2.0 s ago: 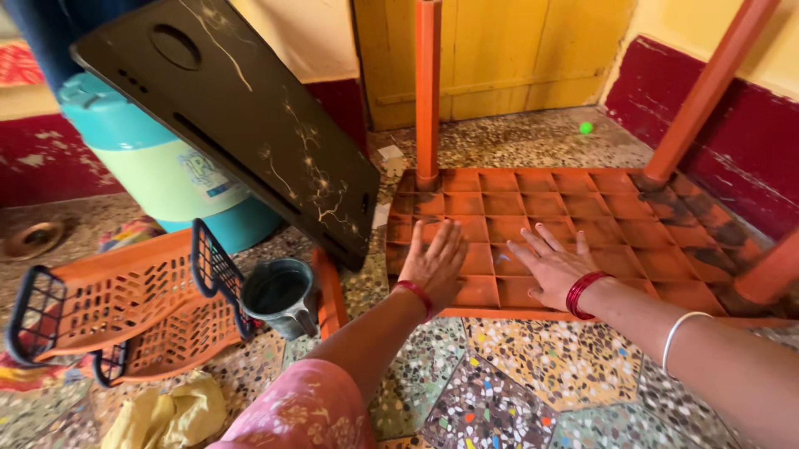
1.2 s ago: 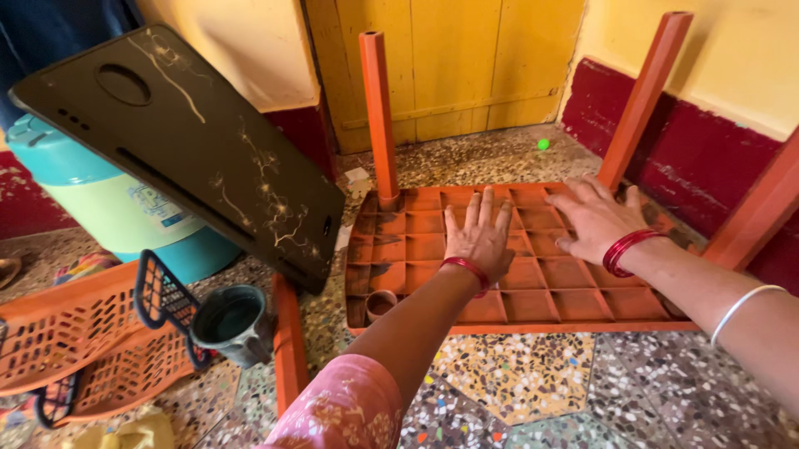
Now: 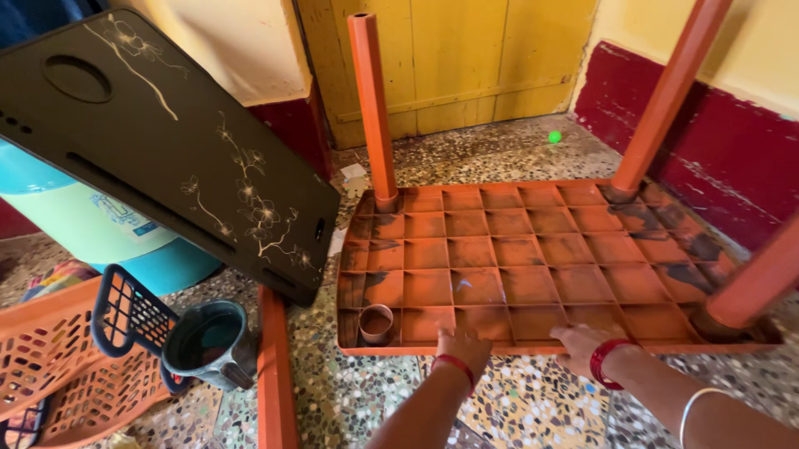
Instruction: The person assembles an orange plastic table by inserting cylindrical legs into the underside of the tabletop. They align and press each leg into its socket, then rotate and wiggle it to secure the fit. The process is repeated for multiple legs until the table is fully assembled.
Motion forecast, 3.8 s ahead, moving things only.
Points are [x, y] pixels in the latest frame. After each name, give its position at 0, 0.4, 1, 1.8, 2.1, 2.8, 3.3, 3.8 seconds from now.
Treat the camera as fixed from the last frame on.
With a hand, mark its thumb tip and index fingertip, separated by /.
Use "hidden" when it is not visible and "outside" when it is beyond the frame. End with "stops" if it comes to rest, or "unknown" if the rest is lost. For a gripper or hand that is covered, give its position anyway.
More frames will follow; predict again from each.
orange plastic table: [527, 259] [523, 261] [505, 267] [511, 269] [508, 264] [519, 292] [526, 311] [486, 260]
orange plastic table leg: [764, 277] [764, 277] [764, 277] outside outside outside outside [547, 306]
left hand: [479, 359]/[482, 346] [465, 361]/[472, 354] [425, 349]/[432, 347] [468, 391]/[452, 335] [493, 401]/[456, 340] [466, 334]/[437, 293] [537, 366]/[490, 325] [495, 338]/[471, 301]
right hand: [559, 359]/[556, 335] [547, 363]/[545, 350] [529, 380]/[520, 351] outside outside outside outside [641, 191]/[676, 166]

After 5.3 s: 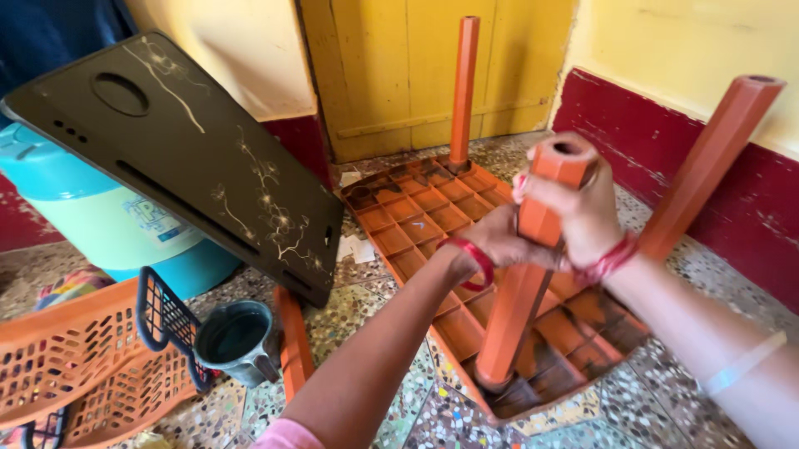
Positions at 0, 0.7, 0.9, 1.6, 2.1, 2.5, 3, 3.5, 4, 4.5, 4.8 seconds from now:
orange plastic table: [481, 262] [487, 246] stops
orange plastic table leg: [529, 262] [515, 244] [516, 244] [514, 241] [514, 241] [512, 246] [506, 239] [511, 248] stops
left hand: [564, 264]/[567, 225] [546, 258]/[538, 230] [539, 258]/[534, 224] [544, 264]/[536, 230] [545, 253]/[506, 233] [537, 280]/[528, 244] [540, 278]/[522, 237] [546, 268]/[544, 241] [546, 242]/[525, 211] [554, 262]/[543, 232] [549, 242]/[550, 212]
right hand: [526, 178]/[533, 151] [504, 169]/[518, 134] [502, 170]/[527, 131] [502, 207]/[508, 168] [490, 189]/[527, 161] [500, 217]/[502, 181] [476, 187]/[522, 151] [500, 220]/[501, 173] [486, 167]/[522, 136] [513, 199]/[509, 157] [502, 180]/[512, 123]

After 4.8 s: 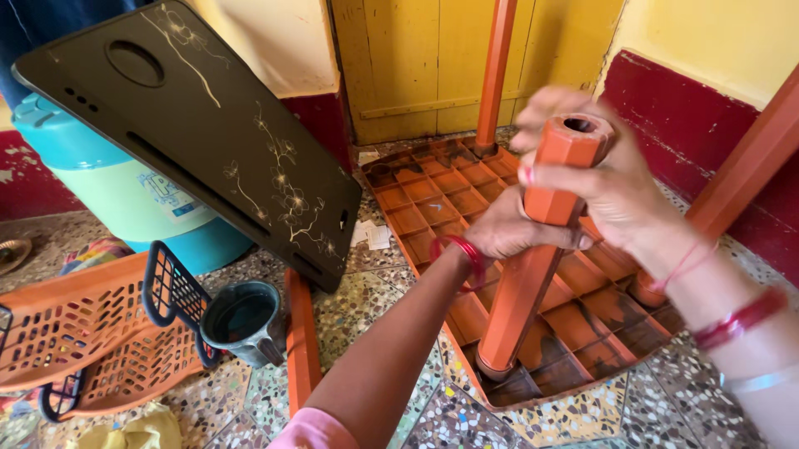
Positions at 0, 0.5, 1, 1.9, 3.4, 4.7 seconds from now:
orange plastic table leg: [534, 247] [531, 248] [534, 255] [534, 256] [532, 263] [527, 262]
left hand: [580, 247]/[583, 213] [589, 227]/[564, 195] [589, 214]/[563, 168] [577, 225]/[572, 191] [626, 159]/[569, 110] [593, 168]/[595, 131]
right hand: [530, 176]/[546, 110] [530, 151]/[545, 123] [519, 135]/[565, 94] [531, 153]/[548, 122] [615, 85]/[569, 84] [555, 210]/[544, 145]

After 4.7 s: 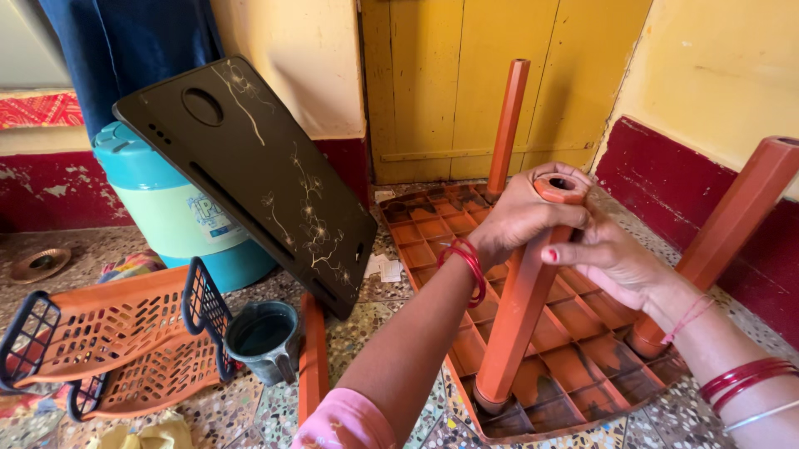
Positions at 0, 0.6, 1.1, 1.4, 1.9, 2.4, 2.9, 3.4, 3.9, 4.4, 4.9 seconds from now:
orange plastic table leg: [524, 297] [520, 292] [523, 289] [523, 289] [512, 288] [515, 290] [511, 282] [507, 272] [518, 283] [512, 295] [511, 293]
left hand: [581, 219]/[583, 189] [595, 192]/[552, 167] [594, 204]/[563, 186] [593, 210]/[572, 188] [571, 214]/[566, 187] [582, 206]/[548, 185] [570, 209]/[549, 173] [559, 209]/[567, 175] [589, 209]/[578, 190] [581, 209]/[559, 186] [579, 205]/[539, 175]
right hand: [548, 252]/[541, 197] [510, 256]/[529, 229] [516, 257]/[526, 248] [510, 268]/[523, 240] [512, 277]/[509, 251] [502, 258]/[518, 237] [502, 275]/[505, 238] [499, 267]/[495, 239] [517, 285]/[513, 252] [501, 268]/[511, 248] [495, 263]/[511, 249]

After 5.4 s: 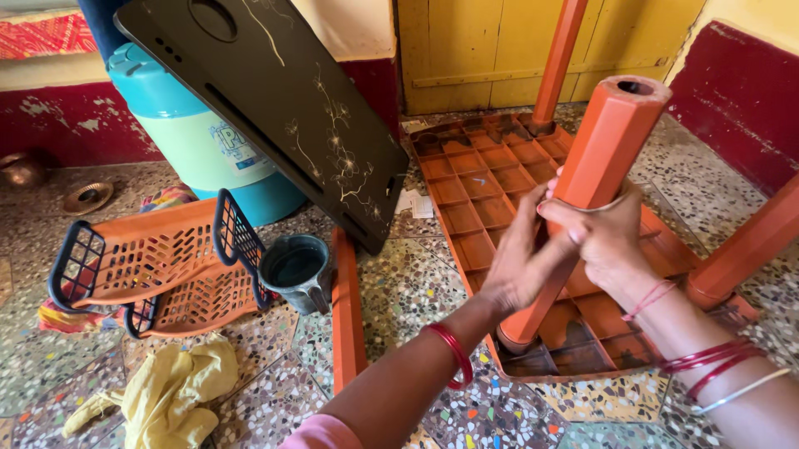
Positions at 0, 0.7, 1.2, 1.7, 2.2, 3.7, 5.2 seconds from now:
left hand: [586, 232]/[549, 176] [570, 265]/[532, 226] [576, 298]/[572, 266] [587, 278]/[564, 233] [596, 279]/[589, 241] [616, 248]/[607, 204] [661, 148]/[666, 122]
right hand: [546, 205]/[558, 181] [524, 207]/[563, 188] [557, 245]/[553, 203] [539, 205]/[559, 187] [566, 232]/[561, 188] [584, 165]/[599, 127] [598, 115]/[590, 70]

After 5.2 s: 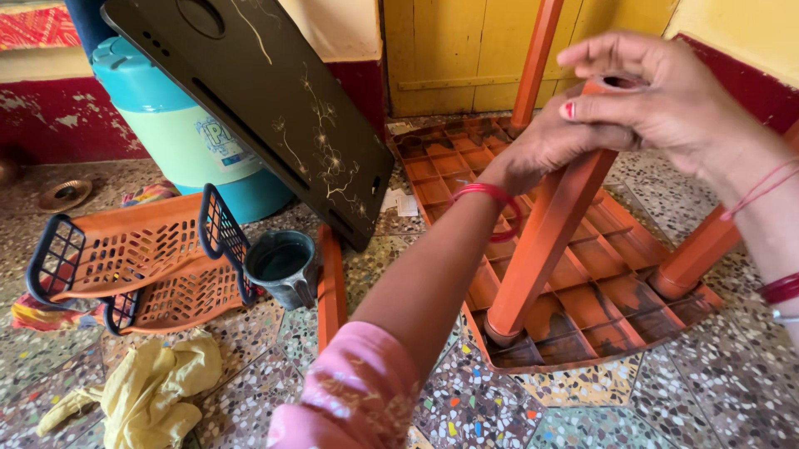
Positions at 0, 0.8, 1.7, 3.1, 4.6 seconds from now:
left hand: [630, 143]/[636, 120] [643, 144]/[639, 98] [607, 206]/[606, 185] [598, 236]/[595, 210] [602, 219]/[583, 182]
right hand: [572, 112]/[565, 71] [580, 110]/[577, 59] [581, 118]/[594, 77] [555, 151]/[585, 100] [542, 143]/[601, 97]

